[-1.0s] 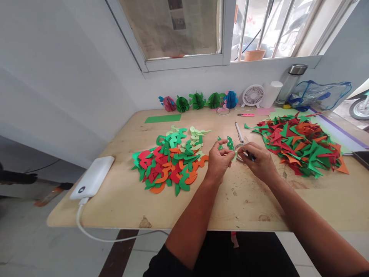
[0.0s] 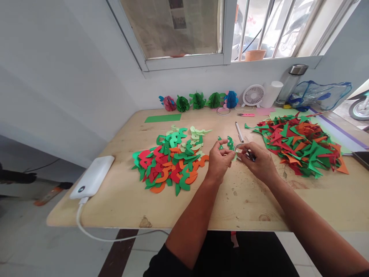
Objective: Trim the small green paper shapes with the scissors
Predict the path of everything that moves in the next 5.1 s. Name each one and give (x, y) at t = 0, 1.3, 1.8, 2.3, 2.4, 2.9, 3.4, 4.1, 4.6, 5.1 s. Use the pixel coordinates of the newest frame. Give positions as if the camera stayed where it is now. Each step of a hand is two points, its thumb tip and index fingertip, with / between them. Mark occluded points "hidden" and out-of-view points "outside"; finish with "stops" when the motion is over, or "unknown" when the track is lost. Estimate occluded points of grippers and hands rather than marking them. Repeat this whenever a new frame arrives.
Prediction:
small black scissors: (250, 155) (248, 157) (247, 157) (247, 157) (249, 156) (255, 148) (256, 148) (253, 154) stops

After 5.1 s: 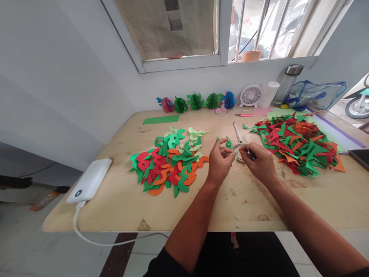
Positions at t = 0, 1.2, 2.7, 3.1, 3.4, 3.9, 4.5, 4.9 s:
small black scissors: (251, 154) (247, 156) (256, 148) (254, 148) (253, 149) (260, 144) stops
light green paper shape: (236, 155) (235, 155) (239, 155) (238, 156) (239, 156) (242, 161) (247, 159) (235, 154)
left hand: (236, 153)/(230, 141) (236, 153)/(229, 141) (239, 153)/(232, 140) (241, 153)/(233, 140) (241, 154)/(234, 141) (248, 158)/(244, 144) (249, 161)/(247, 145) (235, 152)/(226, 137)
right hand: (242, 153)/(242, 155) (240, 155)/(238, 156) (242, 148)/(245, 152) (240, 149)/(243, 154) (239, 150)/(244, 155) (246, 145)/(246, 147) (247, 146)/(250, 149) (247, 146)/(250, 149)

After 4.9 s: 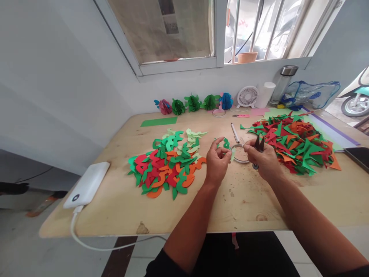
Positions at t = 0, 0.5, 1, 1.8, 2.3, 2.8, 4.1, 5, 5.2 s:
small black scissors: (259, 145) (247, 151) (256, 146) (256, 147) (248, 150) stops
left hand: (233, 153)/(224, 138) (232, 151)/(223, 140) (237, 153)/(235, 153) (237, 153)/(234, 155) (233, 152)/(231, 152) (235, 151)/(232, 154) stops
right hand: (244, 146)/(247, 149) (233, 156)/(236, 159) (241, 149)/(244, 150) (241, 149)/(244, 151) (238, 152)/(240, 157) (237, 154)/(239, 159) (237, 152)/(238, 156) stops

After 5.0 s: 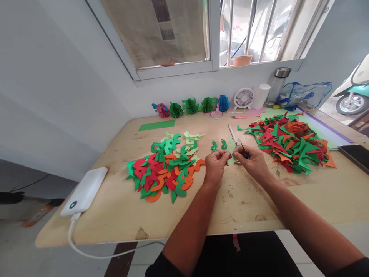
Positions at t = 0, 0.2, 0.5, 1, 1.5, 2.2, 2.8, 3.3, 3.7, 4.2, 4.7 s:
small black scissors: (244, 152) (245, 152) (245, 152) (244, 152) (244, 153) (247, 151) (248, 150) (242, 151) (238, 152) (237, 153) (234, 153)
light green paper shape: (231, 152) (232, 152) (232, 152) (232, 152) (231, 153) (230, 151) (237, 148) (225, 145) (220, 141) (227, 145) (222, 144)
left hand: (232, 153)/(230, 153) (233, 153)/(231, 154) (234, 153)/(232, 154) (234, 153)/(231, 154) (233, 154)/(231, 155) (231, 153)/(229, 154) (237, 156)/(235, 157) (228, 152)/(223, 151) (225, 152)/(226, 150) (233, 154)/(234, 154) (228, 151)/(227, 151)
right hand: (234, 155)/(235, 157) (234, 155)/(235, 157) (234, 155)/(235, 157) (234, 155)/(236, 158) (233, 155)/(233, 157) (235, 152)/(235, 156) (237, 151)/(240, 157) (237, 153)/(235, 150) (236, 155)/(234, 148) (233, 158)/(232, 149) (230, 158)/(230, 156)

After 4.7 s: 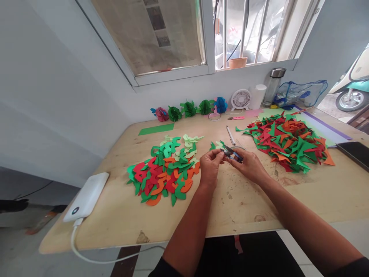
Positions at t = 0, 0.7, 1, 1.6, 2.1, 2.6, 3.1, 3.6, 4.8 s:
light green paper shape: (220, 145) (221, 147) (221, 148) (219, 149) (217, 148) (223, 149) (219, 145) (223, 148) (228, 149)
left hand: (225, 152)/(225, 153) (225, 153)/(224, 154) (225, 152)/(223, 155) (225, 152)/(224, 153) (218, 152)/(216, 151) (224, 153)/(223, 153) (228, 154)/(228, 153) (231, 156)/(228, 149) (233, 159)/(226, 140)
right hand: (228, 159)/(228, 157) (228, 160)/(228, 156) (227, 160)/(227, 156) (229, 161)/(227, 157) (227, 161)/(226, 158) (239, 156)/(238, 151) (232, 153)/(230, 158) (234, 151)/(233, 158) (235, 152)/(236, 156)

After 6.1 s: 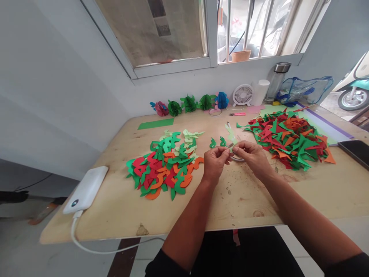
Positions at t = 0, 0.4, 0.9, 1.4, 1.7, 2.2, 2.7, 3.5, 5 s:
light green paper shape: (232, 138) (233, 137) (233, 137) (233, 137) (233, 137) (233, 137) (228, 140) (232, 138) (226, 155)
left hand: (231, 149)/(231, 152) (231, 149)/(231, 152) (231, 150)/(231, 152) (231, 150)/(232, 152) (231, 150)/(232, 152) (230, 150)/(230, 152) (228, 149)/(228, 151) (234, 150)/(232, 155) (227, 149)/(224, 148)

